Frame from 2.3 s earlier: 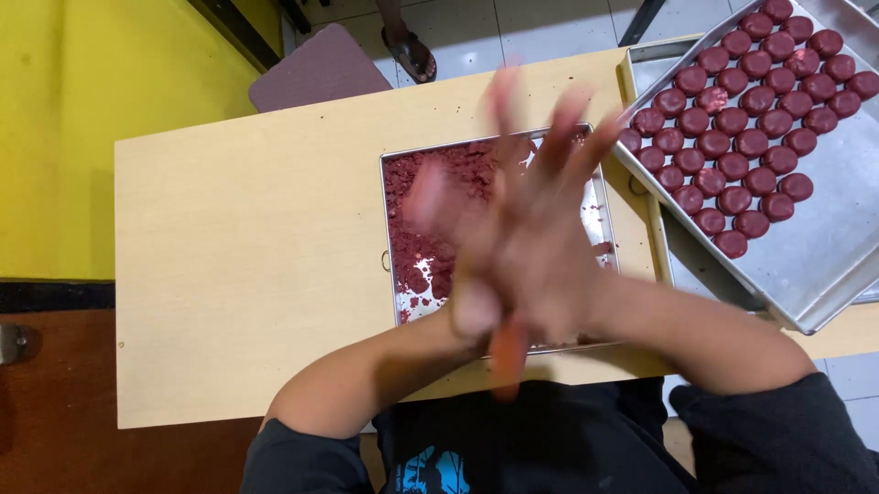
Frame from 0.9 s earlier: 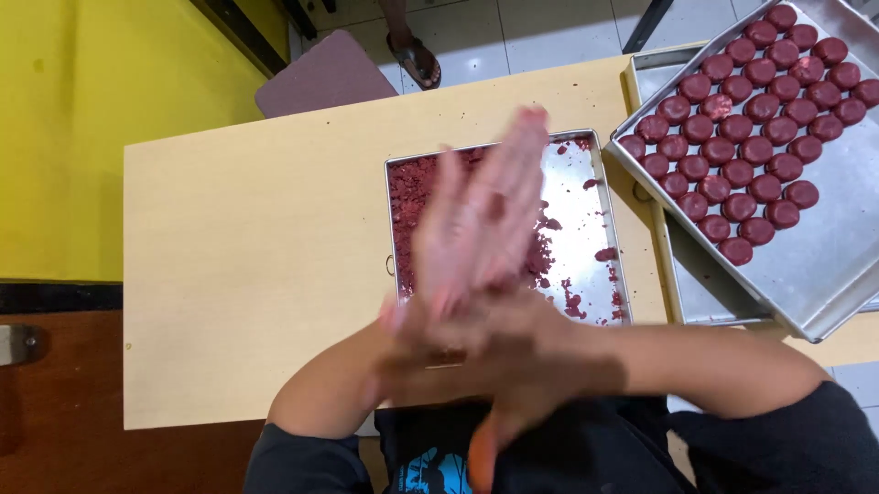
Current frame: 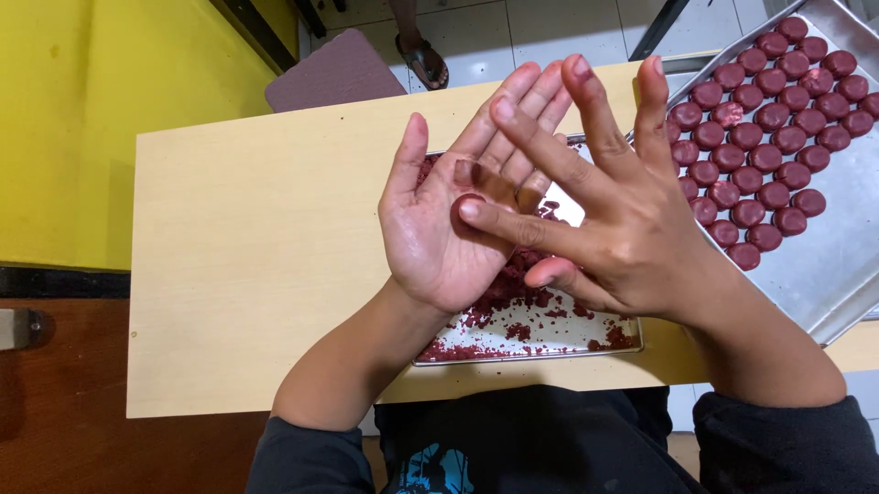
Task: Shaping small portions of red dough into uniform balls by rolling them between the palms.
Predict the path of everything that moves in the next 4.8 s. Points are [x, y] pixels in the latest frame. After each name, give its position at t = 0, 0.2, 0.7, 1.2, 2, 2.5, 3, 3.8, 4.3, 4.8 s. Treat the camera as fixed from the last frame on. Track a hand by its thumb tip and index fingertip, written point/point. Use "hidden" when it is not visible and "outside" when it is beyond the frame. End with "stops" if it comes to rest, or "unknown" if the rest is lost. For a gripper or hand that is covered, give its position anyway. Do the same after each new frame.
red dough ball: [467, 211] [464, 218] [454, 228] [481, 237] [456, 242] [467, 230] [483, 235] [470, 220] [463, 220] [474, 221]
left hand: [420, 110]/[535, 70] [427, 112]/[529, 63] [409, 113]/[513, 61] [423, 120]/[523, 78] [382, 124]/[500, 45] [392, 117]/[506, 49] [425, 117]/[539, 70] [404, 111]/[514, 49] [397, 111]/[506, 48] [438, 116]/[539, 74]
right hand: [531, 284]/[459, 211] [509, 267]/[446, 221] [531, 272]/[452, 208] [479, 243]/[476, 217] [550, 349]/[450, 225] [517, 302]/[454, 202] [475, 262]/[464, 210] [502, 324]/[451, 240] [515, 328]/[450, 229] [491, 242]/[486, 214]

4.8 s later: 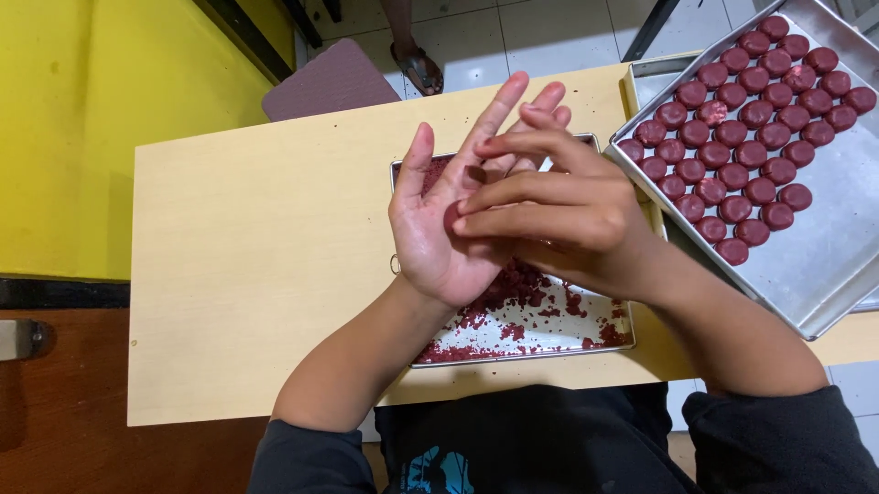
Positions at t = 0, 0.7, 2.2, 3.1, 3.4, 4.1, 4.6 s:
red dough ball: [460, 222] [454, 230] [437, 230] [497, 255] outside [811, 176] [807, 170]
left hand: [422, 121]/[521, 78] [390, 115]/[499, 56] [377, 114]/[481, 44] [410, 134]/[458, 70] [457, 193]/[465, 160] [429, 195]/[432, 170] [436, 207]/[447, 180]
right hand: [476, 242]/[470, 214] [479, 294]/[437, 206] [480, 342]/[422, 252] [517, 288]/[515, 246] outside [794, 208]/[818, 170] [557, 245]/[537, 211]

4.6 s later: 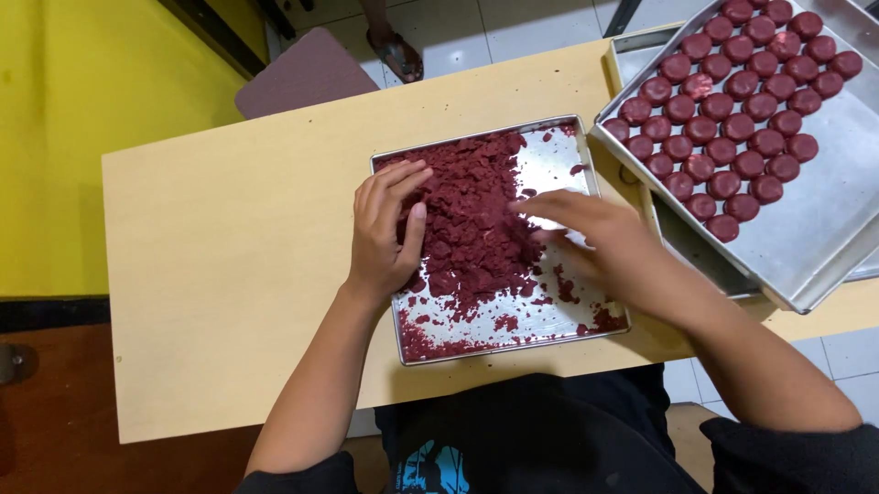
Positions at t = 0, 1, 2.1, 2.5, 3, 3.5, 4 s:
left hand: [420, 204]/[430, 175] [411, 205]/[420, 165] [379, 207]/[390, 156] [381, 208]/[393, 157] [381, 204]/[399, 158] [399, 199]/[412, 162] [395, 202]/[411, 163]
right hand: [547, 236]/[524, 203] [499, 245]/[473, 219] [433, 236]/[429, 203] [434, 235]/[432, 214] [465, 216]/[455, 206] [542, 196]/[529, 177] [522, 316]/[537, 209]

